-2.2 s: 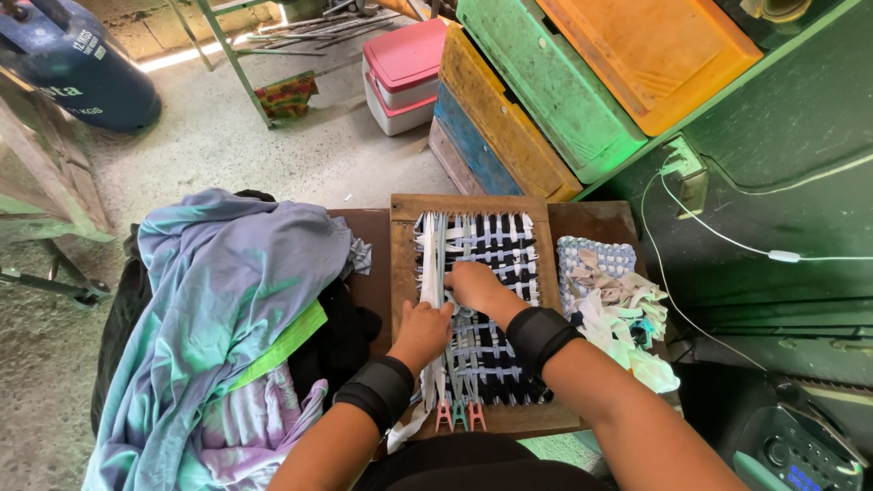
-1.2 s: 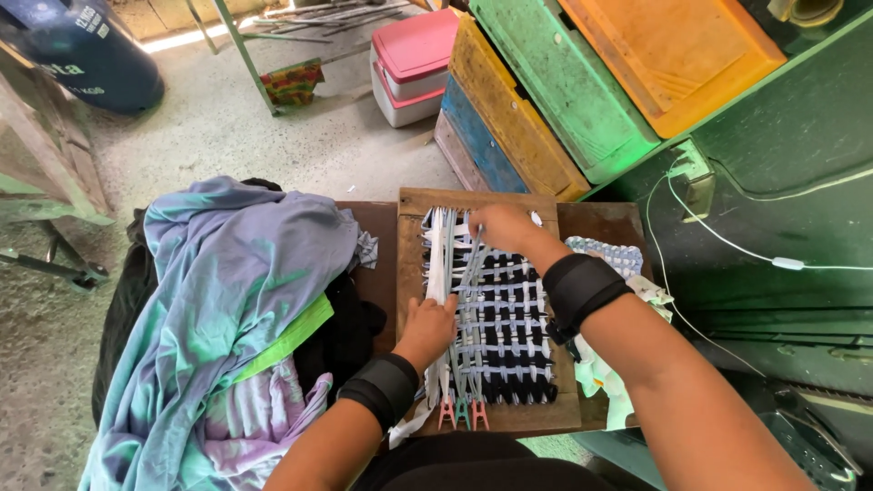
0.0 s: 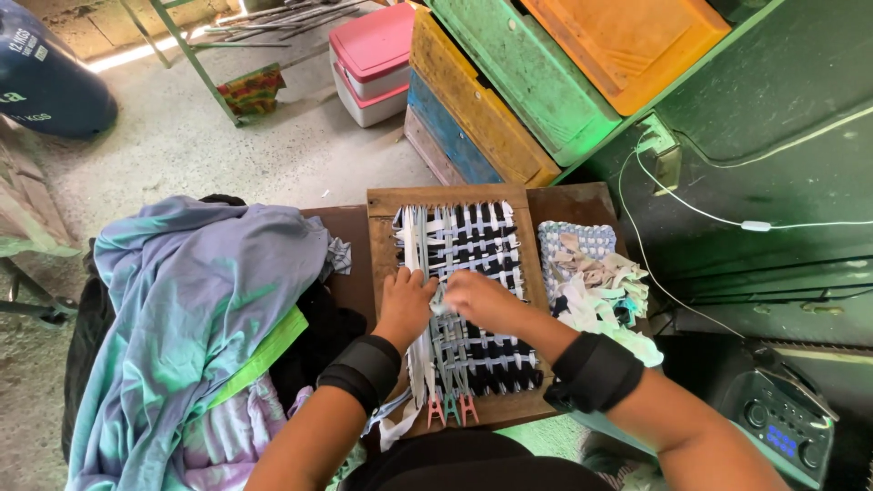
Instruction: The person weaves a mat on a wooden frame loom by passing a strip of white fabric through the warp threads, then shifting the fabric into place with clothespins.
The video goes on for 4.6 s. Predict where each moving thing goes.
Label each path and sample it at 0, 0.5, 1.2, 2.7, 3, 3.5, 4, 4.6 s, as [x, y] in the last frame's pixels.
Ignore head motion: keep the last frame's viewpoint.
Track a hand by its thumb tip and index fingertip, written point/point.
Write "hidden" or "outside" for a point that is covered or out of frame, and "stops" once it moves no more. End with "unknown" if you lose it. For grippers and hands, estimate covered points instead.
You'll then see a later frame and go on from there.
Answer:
grey-white fabric strip: [442, 303] [436, 279] [436, 278] [444, 291] [444, 267] [438, 270] [438, 259] [437, 259]
left hand: [428, 299]/[433, 283] [430, 300]/[426, 294] [426, 301]/[426, 288] [429, 279]/[430, 263] [425, 280]/[426, 275] stops
right hand: [451, 307]/[445, 310] [437, 271]/[431, 261] [438, 272]/[433, 264] [460, 311]/[454, 310] [443, 253]/[435, 247] [442, 248]/[440, 248] [439, 255]/[435, 252] [439, 243]/[440, 241]

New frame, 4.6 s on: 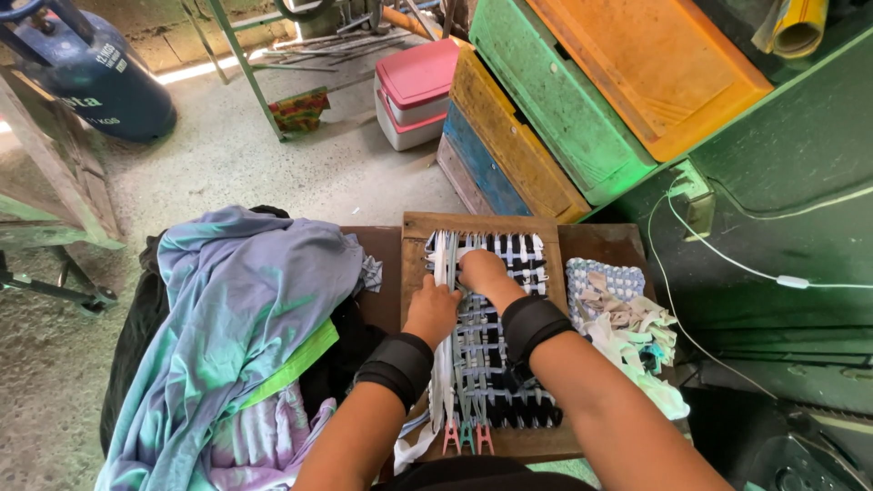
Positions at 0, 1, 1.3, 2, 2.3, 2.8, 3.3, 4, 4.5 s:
grey-white fabric strip: [464, 289] [475, 278] [466, 268] [465, 268] [469, 260] [472, 261] [469, 266] [464, 257] [462, 262]
left hand: [453, 303]/[453, 300] [455, 281]/[458, 282] [455, 289]/[459, 279] [452, 290]/[456, 284] [450, 291]/[459, 266] stops
right hand: [467, 274]/[468, 271] [479, 284]/[476, 278] [469, 264]/[462, 256] [461, 256]/[464, 256] [467, 252]/[469, 246] [474, 220]/[473, 217] [469, 259]/[459, 247] [464, 253]/[460, 246] [460, 253]/[460, 252]

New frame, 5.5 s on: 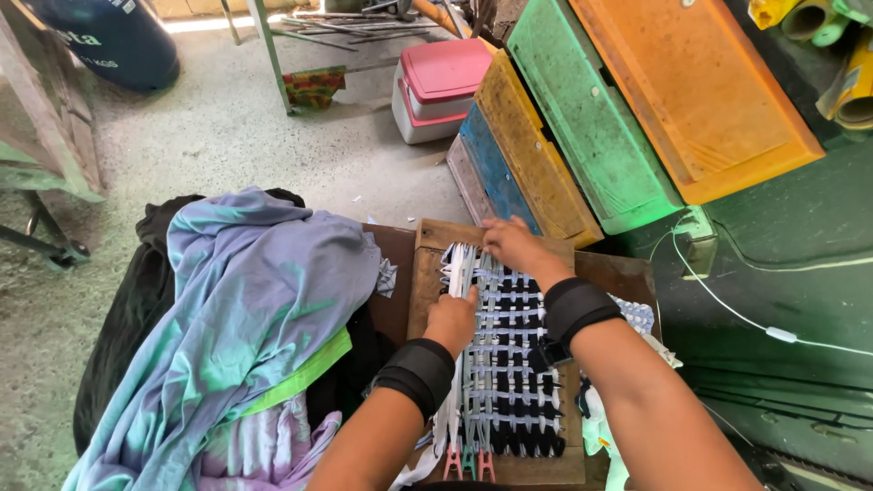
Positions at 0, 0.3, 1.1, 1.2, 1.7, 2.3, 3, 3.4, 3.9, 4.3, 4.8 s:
grey-white fabric strip: [486, 273] [484, 269] [473, 261] [477, 256] [474, 259] [475, 260] [474, 262] [474, 262] [473, 262] [469, 262] [477, 278]
left hand: [461, 317]/[473, 287] [458, 318]/[471, 283] [467, 245]/[465, 240] [468, 237]/[468, 229] [473, 252]/[471, 247] [471, 244]/[470, 242] [478, 249]/[467, 245] [478, 250]/[466, 246] [473, 249]/[463, 244] [469, 247]/[467, 248] [473, 284]/[458, 238]
right hand: [487, 249]/[487, 248] [483, 245]/[482, 245] [468, 246]/[470, 243] [469, 247]/[472, 243] [481, 257]/[478, 250] [482, 247]/[475, 240] [478, 248]/[477, 240] [477, 249]/[476, 245] [477, 247]/[473, 244] [472, 248]/[469, 246] [478, 265]/[483, 245]

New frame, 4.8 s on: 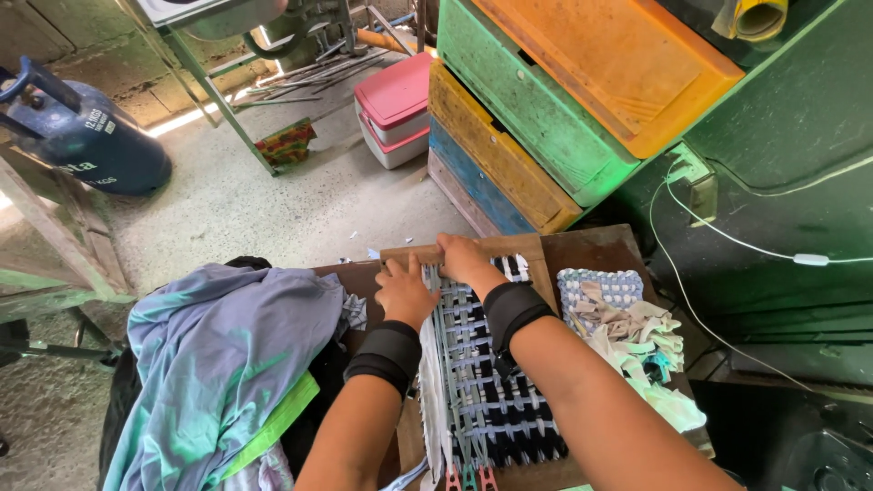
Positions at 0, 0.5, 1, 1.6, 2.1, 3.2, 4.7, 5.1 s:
grey-white fabric strip: [445, 285] [444, 300] [442, 304] [441, 308] [445, 327] [443, 348] [446, 357] [445, 365]
left hand: [437, 293]/[411, 253] [424, 292]/[413, 256] [418, 292]/[414, 254] [415, 289]/[415, 256] [413, 295]/[411, 255] [411, 309]/[406, 258] [401, 301]/[406, 255] [402, 298]/[404, 256]
right hand: [443, 271]/[442, 251] [432, 284]/[437, 236] [435, 293]/[431, 236] [439, 289]/[427, 256] [429, 319]/[432, 297] [435, 328]/[429, 316] [445, 363]/[434, 344] [445, 391]/[443, 377]

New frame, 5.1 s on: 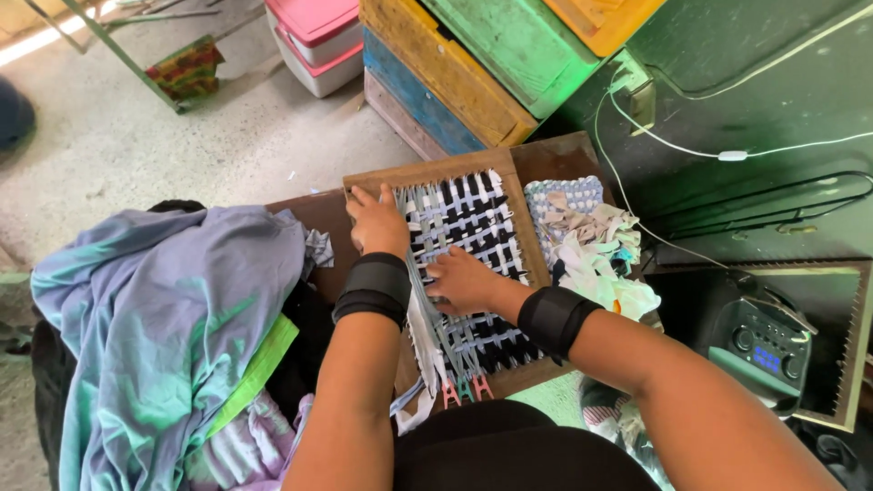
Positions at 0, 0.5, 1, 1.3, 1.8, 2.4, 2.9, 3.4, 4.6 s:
grey-white fabric strip: [436, 286] [440, 288] [440, 285] [438, 283] [437, 281] [439, 277] [448, 280] [449, 273] [449, 273]
grey-white fabric strip: [421, 296] [421, 296] [421, 296] [421, 296] [421, 296] [421, 296] [421, 296] [421, 296] [451, 270]
left hand: [385, 226]/[382, 184] [386, 218]/[383, 182] [384, 218]/[382, 177] [384, 219]/[382, 176] [385, 217]/[383, 176] [383, 216]/[381, 173] [407, 218]/[386, 168] [429, 328]/[437, 314] [462, 383]/[467, 367]
right hand: [441, 309]/[437, 297] [446, 307]/[436, 300] [450, 332]/[441, 313] [451, 333]/[439, 311] [453, 334]/[449, 321] [457, 350]/[447, 328] [461, 340]/[451, 328] [426, 201]/[422, 198] [402, 177]/[401, 173]

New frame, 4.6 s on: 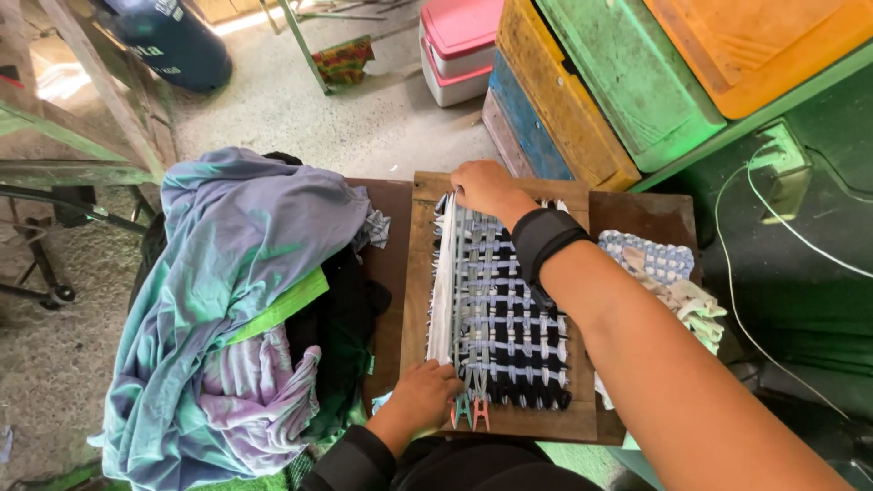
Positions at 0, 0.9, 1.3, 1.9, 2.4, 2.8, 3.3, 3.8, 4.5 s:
grey-white fabric strip: [457, 280] [416, 449] [453, 414] [445, 404] [450, 400] [441, 390] [446, 360] [432, 347] [447, 364]
left hand: [448, 404]/[460, 391] [456, 409]/[458, 399] [441, 400]/[443, 391] [440, 405]/[443, 385] [433, 408]/[437, 390] [428, 384]/[450, 375] [446, 367]/[429, 389] [433, 390]/[444, 374] [442, 349]/[435, 348]
right hand: [464, 190]/[464, 186] [427, 439]/[407, 442] [461, 374]/[458, 368] [454, 370]/[458, 363] [461, 364]/[464, 362] [458, 362]/[452, 360] [461, 314]/[459, 314] [459, 317]/[465, 305] [459, 311]/[449, 329]

